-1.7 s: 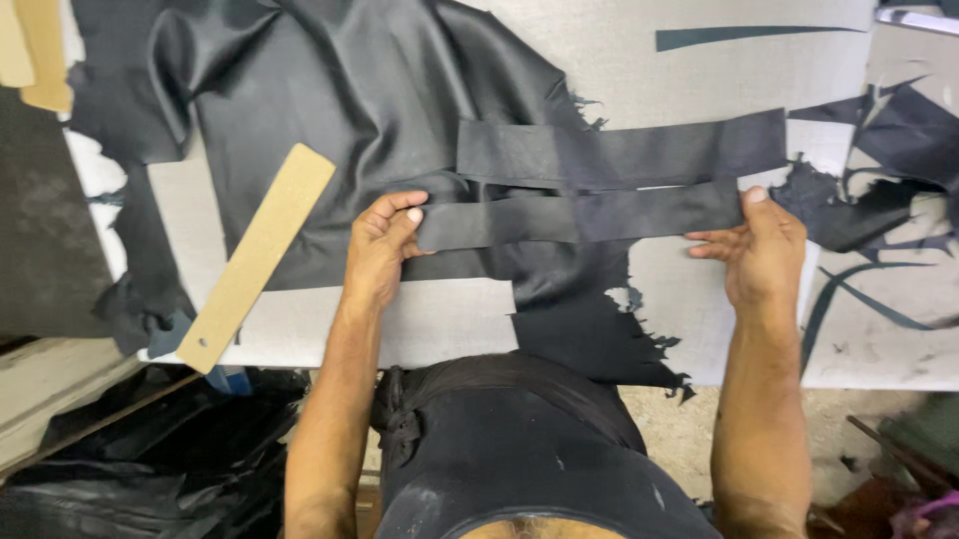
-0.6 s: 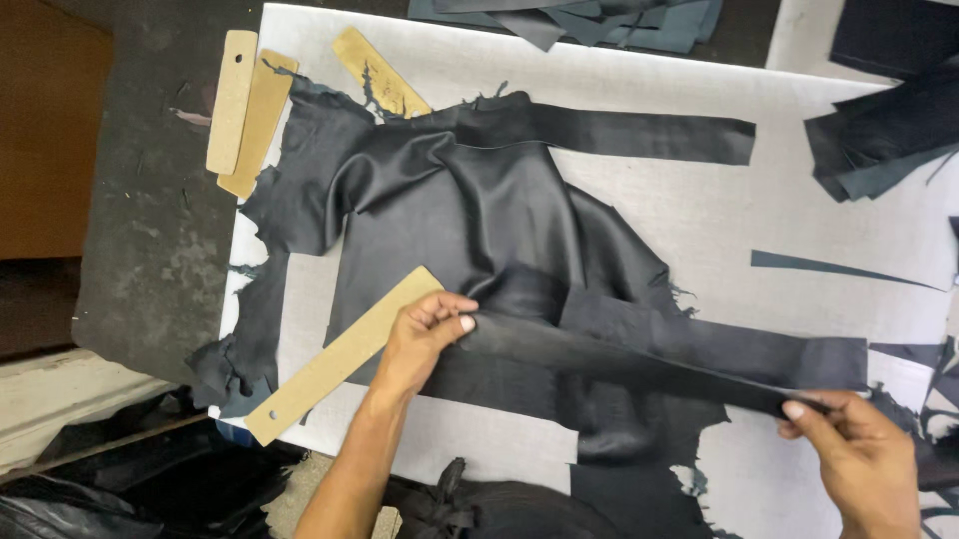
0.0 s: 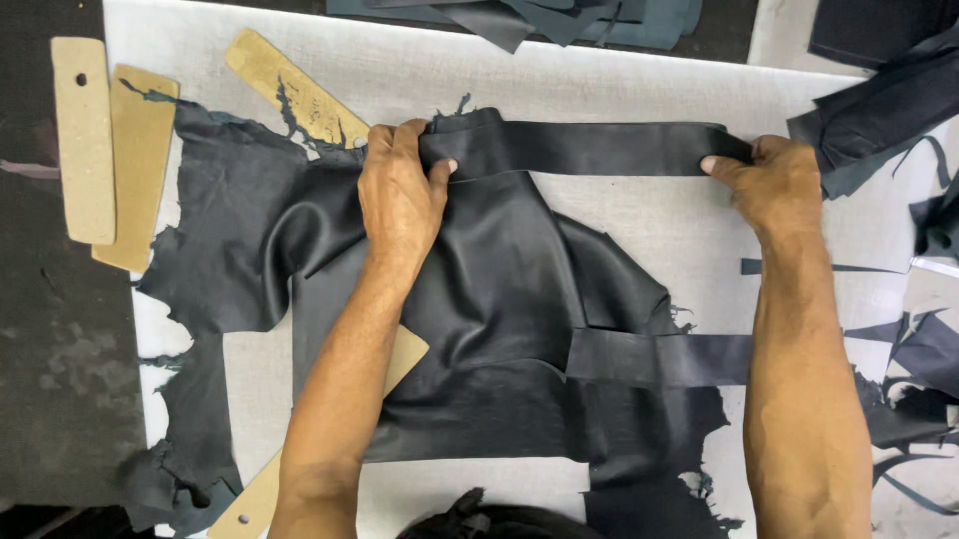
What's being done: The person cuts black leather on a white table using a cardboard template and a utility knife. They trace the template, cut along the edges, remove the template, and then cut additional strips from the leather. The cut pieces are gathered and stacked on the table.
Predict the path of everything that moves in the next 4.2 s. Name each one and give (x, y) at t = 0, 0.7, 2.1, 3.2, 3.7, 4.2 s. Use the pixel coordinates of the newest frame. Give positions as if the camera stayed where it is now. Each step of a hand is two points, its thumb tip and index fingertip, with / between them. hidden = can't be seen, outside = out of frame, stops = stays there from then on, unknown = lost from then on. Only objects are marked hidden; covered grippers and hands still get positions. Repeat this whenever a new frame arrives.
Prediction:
black leather strip: (587, 148) (649, 429) (655, 420) hidden hidden hidden
black leather strip: (707, 359) (707, 359) (677, 325) (621, 397) (653, 273) outside
left hand: (447, 164)/(421, 131) (510, 431)/(505, 410) (571, 321)/(559, 318) (529, 423)/(509, 378) (526, 381)/(534, 347) unknown
right hand: (709, 165)/(740, 161) (765, 435)/(780, 412) (781, 327)/(807, 327) (722, 427)/(756, 415) (817, 269)/(863, 263) outside

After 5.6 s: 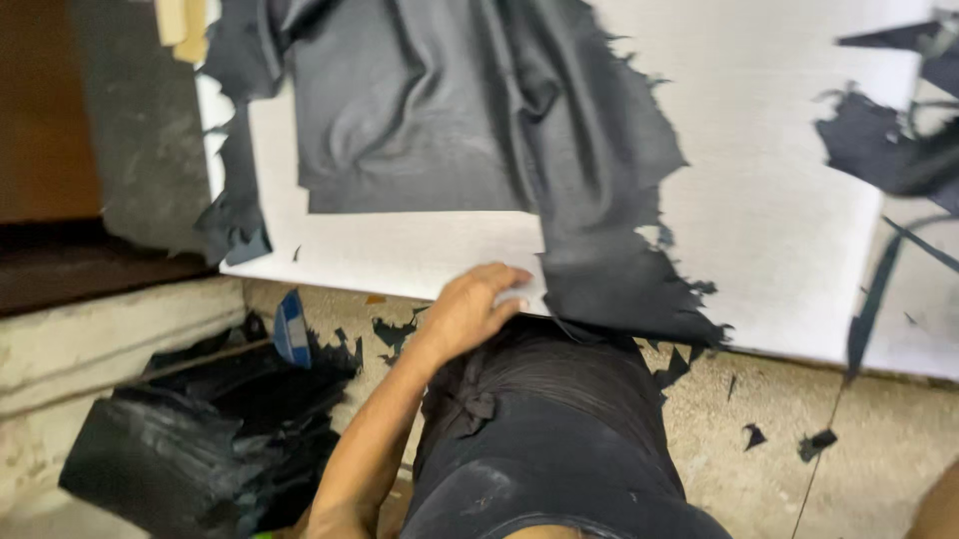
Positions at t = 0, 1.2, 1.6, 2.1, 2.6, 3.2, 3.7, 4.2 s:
large black leather hide: (457, 105) (507, 199) (460, 201) (439, 194) (421, 96) (456, 110) stops
left hand: (520, 304)/(524, 280) (368, 320)/(363, 316) (232, 110)/(204, 72) (184, 54)/(177, 52) outside (436, 117)/(399, 62) (441, 106)/(401, 53) (489, 110)/(446, 46)
right hand: (882, 225)/(902, 207) (754, 318)/(788, 316) (606, 115)/(647, 78) (612, 107)/(631, 103) outside outside outside outside

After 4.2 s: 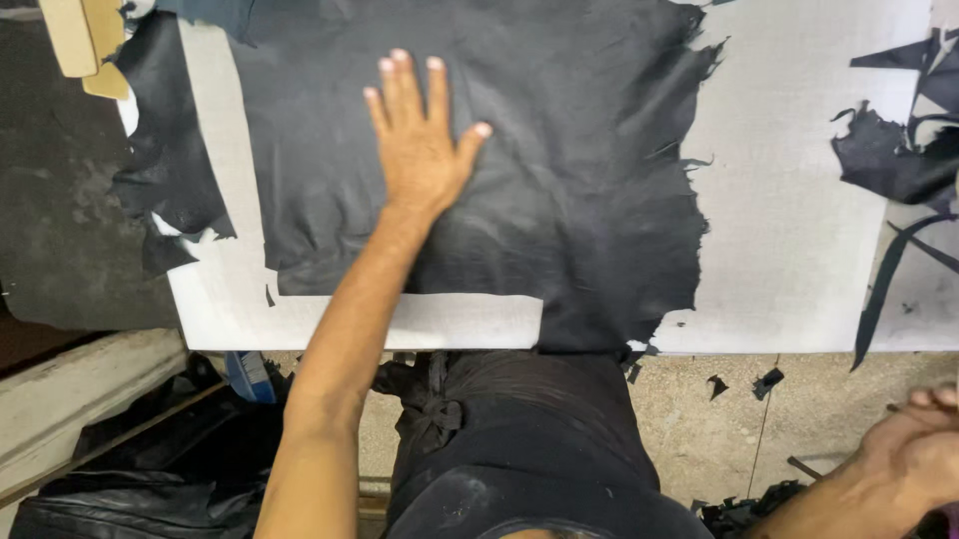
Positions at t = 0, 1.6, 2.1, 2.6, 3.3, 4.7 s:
large black leather hide: (472, 142) (427, 120) (390, 103) (344, 82) (507, 135) (437, 228)
large pointed cardboard template: hidden (508, 234) (375, 155) (350, 141) (352, 137) (388, 259)
left hand: (489, 128)/(434, 59) outside unknown
right hand: outside (589, 208)/(619, 174) (453, 128)/(478, 105) (422, 116)/(454, 87) (708, 265)/(740, 271) outside

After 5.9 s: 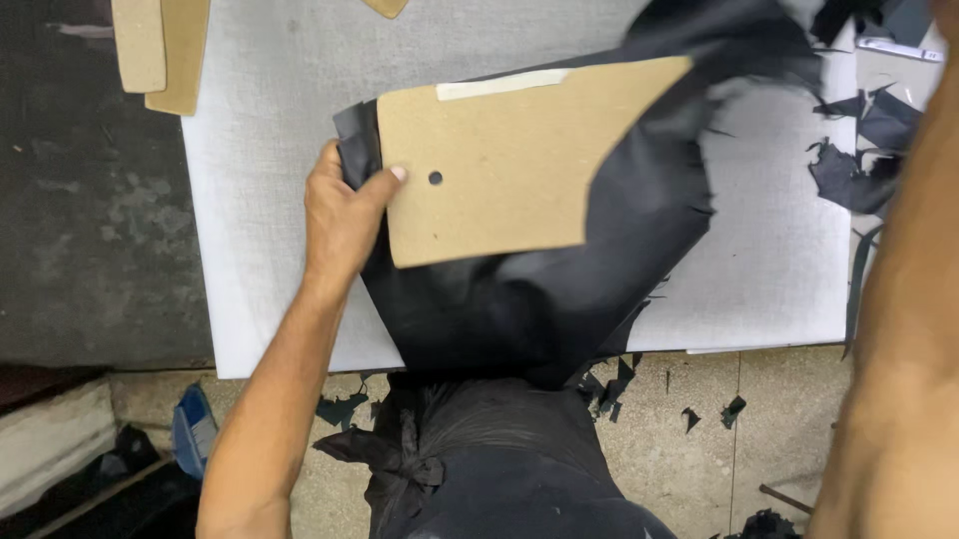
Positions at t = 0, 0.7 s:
large black leather hide: (539, 277) (511, 260)
large pointed cardboard template: (502, 165) (469, 165)
left hand: (395, 176)/(378, 167) (369, 292)/(357, 303)
right hand: (799, 45)/outside (639, 290)/(644, 270)

